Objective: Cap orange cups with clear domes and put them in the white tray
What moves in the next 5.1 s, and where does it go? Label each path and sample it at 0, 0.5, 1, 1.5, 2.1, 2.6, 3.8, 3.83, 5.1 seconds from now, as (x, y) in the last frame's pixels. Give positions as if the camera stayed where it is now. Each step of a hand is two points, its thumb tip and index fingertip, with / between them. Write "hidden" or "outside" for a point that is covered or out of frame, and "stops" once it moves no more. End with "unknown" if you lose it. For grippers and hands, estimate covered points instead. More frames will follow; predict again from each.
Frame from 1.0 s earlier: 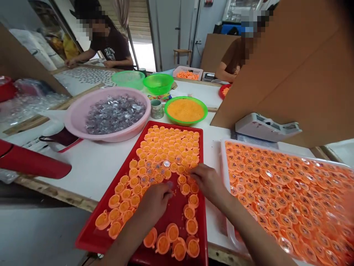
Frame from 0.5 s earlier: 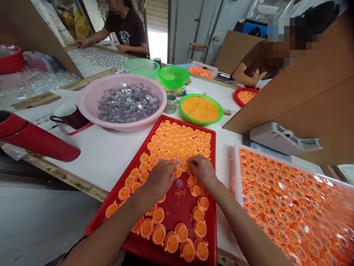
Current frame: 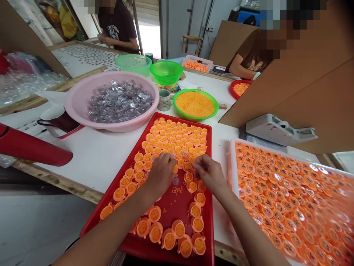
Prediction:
orange cup: (175, 168) (177, 174) (181, 185) (172, 206) (174, 209) (178, 203) (188, 204) (188, 204) (208, 191)
clear plastic dome: (194, 166) (199, 194) hidden hidden hidden (195, 213) (189, 206) (189, 206) (210, 195)
left hand: (174, 171)/(176, 166) (174, 176)/(178, 164) (180, 187)/(184, 186) (174, 212)/(176, 203) (175, 218)/(177, 206) (179, 204)/(182, 198) (190, 212)/(194, 195) (190, 212)/(194, 195) (205, 193)/(204, 186)
right hand: (194, 164)/(195, 166) (198, 194)/(199, 192) (193, 203)/(183, 191) (189, 221)/(173, 205) (194, 217)/(184, 196) (195, 213)/(193, 210) (194, 209)/(195, 211) (195, 210)/(195, 212) (215, 195)/(212, 189)

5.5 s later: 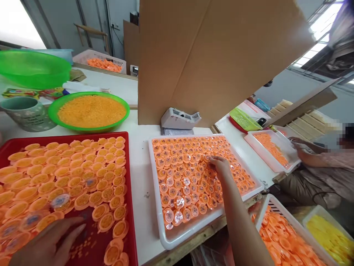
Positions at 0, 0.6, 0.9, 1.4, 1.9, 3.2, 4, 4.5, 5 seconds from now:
orange cup: (100, 213) (100, 213) (100, 213) (98, 222) (83, 241) outside outside outside outside
clear plastic dome: (74, 249) (74, 249) (76, 260) outside outside outside outside outside outside
right hand: (214, 150)/(211, 152) (159, 191)/(155, 192) outside outside outside outside outside outside outside

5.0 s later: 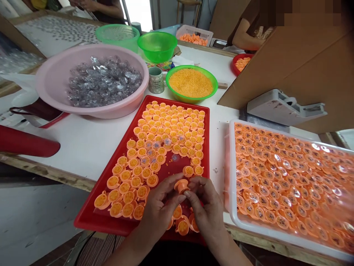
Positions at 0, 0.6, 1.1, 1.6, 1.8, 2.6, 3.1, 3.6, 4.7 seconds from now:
orange cup: (181, 185) (184, 179) (326, 169) hidden hidden hidden hidden hidden hidden
orange cup: (188, 171) (188, 171) (187, 166) (186, 173) (175, 186) (166, 182) (175, 182) (178, 183) (179, 181)
clear plastic dome: (182, 189) (184, 183) (326, 168) hidden hidden hidden hidden hidden hidden
clear plastic dome: (175, 157) (175, 157) (175, 157) (175, 157) (175, 157) (182, 175) (185, 181) (187, 182) (180, 182)
left hand: (184, 193)/(183, 179) (183, 184)/(180, 176) (187, 165)/(188, 160) (185, 178)/(191, 173) (178, 189)/(180, 183) (171, 184)/(173, 173) (180, 187)/(181, 179) (182, 191)/(186, 177) (183, 183)/(182, 169)
right hand: (187, 190)/(188, 186) (187, 187)/(187, 184) (346, 161)/(339, 163) (268, 156)/(266, 154) (195, 165)/(185, 167) (185, 173)/(183, 170) (189, 178)/(185, 178) (191, 176)/(188, 179) (184, 187)/(180, 179)

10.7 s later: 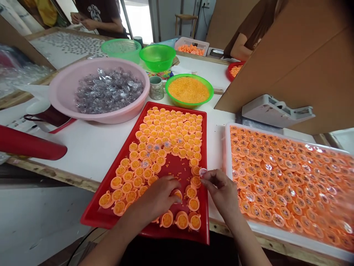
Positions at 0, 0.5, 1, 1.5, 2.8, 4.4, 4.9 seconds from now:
orange cup: (177, 196) (177, 181) (177, 178) (173, 182) (185, 187) (351, 175) hidden
clear plastic dome: (203, 173) (195, 180) (194, 185) (185, 187) (185, 187) outside hidden
left hand: (178, 196)/(180, 197) (180, 185)/(180, 180) (179, 178)/(181, 170) (175, 175)/(178, 172) (186, 192)/(185, 186) unknown
right hand: (202, 179)/(205, 181) (198, 180)/(200, 181) (196, 185)/(194, 179) (184, 188)/(181, 173) (191, 193)/(190, 193) outside unknown

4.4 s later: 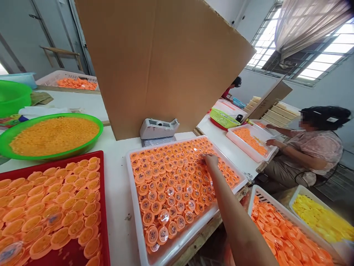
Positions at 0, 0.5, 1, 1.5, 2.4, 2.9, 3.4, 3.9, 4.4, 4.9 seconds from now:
clear plastic dome: (54, 219) (54, 219) (54, 219) (47, 241) outside outside outside outside outside outside

